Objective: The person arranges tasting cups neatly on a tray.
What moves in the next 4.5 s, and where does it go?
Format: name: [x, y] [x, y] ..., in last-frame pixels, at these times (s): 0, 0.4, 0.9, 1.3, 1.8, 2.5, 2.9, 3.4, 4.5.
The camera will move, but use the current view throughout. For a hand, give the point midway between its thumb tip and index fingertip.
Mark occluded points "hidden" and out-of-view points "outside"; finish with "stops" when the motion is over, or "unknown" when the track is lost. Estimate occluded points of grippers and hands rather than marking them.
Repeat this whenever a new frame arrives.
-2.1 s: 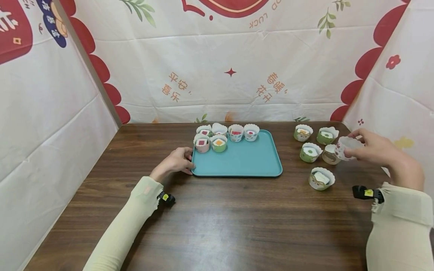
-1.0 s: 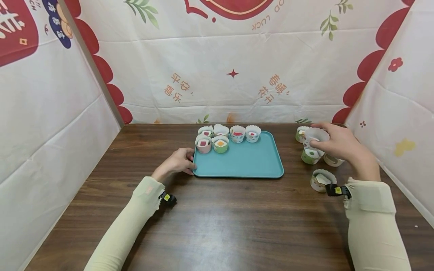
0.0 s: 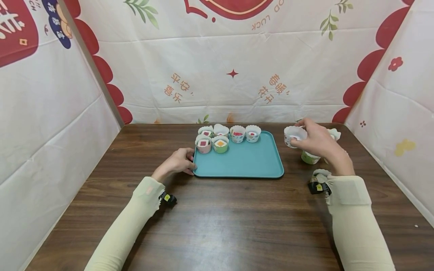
white paper cup with red pattern: [295, 136] [285, 135] [271, 135] [260, 138] [247, 140] [239, 144] stops
right hand: [300, 133] [291, 132] [276, 132] [265, 135] [253, 137] [246, 139] stops

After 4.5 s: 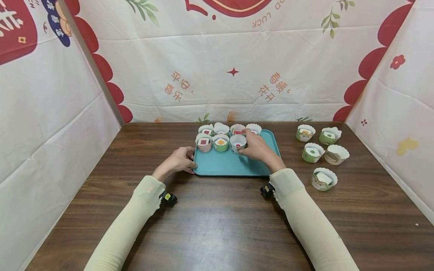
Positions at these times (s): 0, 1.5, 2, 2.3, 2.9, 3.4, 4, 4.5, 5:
green paper cup with white piece: [324, 179] [324, 179] [324, 179] [324, 179] [324, 179] [324, 180] [323, 179] [324, 175] [318, 167]
right hand: [247, 140] [272, 143] [292, 145] [304, 148] [320, 165] [328, 177] [329, 178] [328, 174] [323, 168]

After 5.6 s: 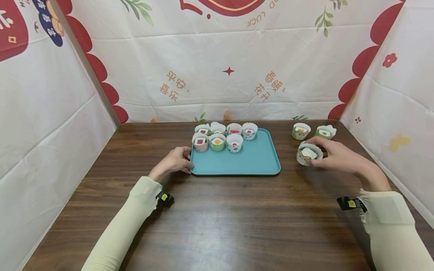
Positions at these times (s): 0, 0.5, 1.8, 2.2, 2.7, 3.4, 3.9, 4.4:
green paper cup with white piece: [309, 154] [308, 151] [289, 140] [282, 139] [272, 138] [263, 134] [255, 134] [255, 136]
right hand: [313, 154] [311, 150] [292, 140] [286, 138] [275, 137] [266, 132] [260, 132] [261, 134]

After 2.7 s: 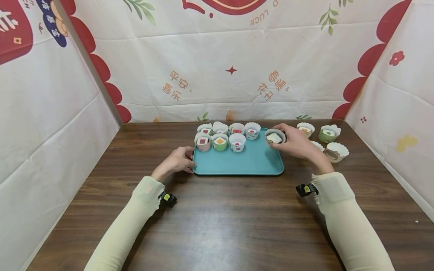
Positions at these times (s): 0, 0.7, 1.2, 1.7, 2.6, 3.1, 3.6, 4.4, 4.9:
green paper cup with white piece: [275, 139] [266, 134] [258, 134] [258, 136] [258, 140] [257, 142] stops
right hand: [278, 137] [269, 132] [263, 131] [264, 134] [264, 138] stops

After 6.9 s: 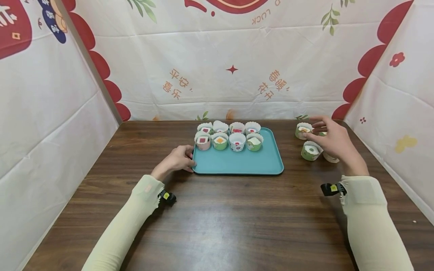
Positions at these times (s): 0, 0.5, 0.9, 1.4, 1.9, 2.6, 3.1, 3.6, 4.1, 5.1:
beige paper cup with dark piece: [332, 157] [332, 157] [332, 157] [332, 157] [334, 153] [335, 152] [337, 151] [339, 148] [339, 144] [333, 135]
right hand: [313, 127] [337, 131] [339, 139] [340, 145] [339, 148] [342, 150] [345, 148] [346, 145] [347, 141] [339, 131]

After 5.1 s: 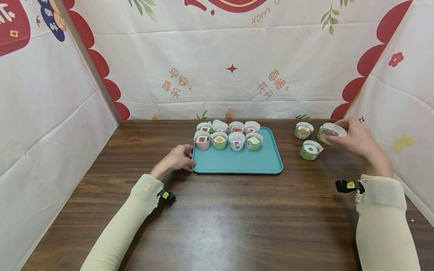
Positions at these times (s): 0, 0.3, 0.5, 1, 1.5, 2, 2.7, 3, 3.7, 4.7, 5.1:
beige paper cup with dark piece: [332, 134] [326, 132] [321, 130] [311, 128] [292, 129] [277, 131] [247, 136] [233, 137] [213, 143] [203, 153] [202, 153]
right hand: [338, 131] [331, 129] [326, 127] [315, 125] [298, 127] [281, 129] [251, 134] [237, 135] [216, 141] [208, 151] [208, 151]

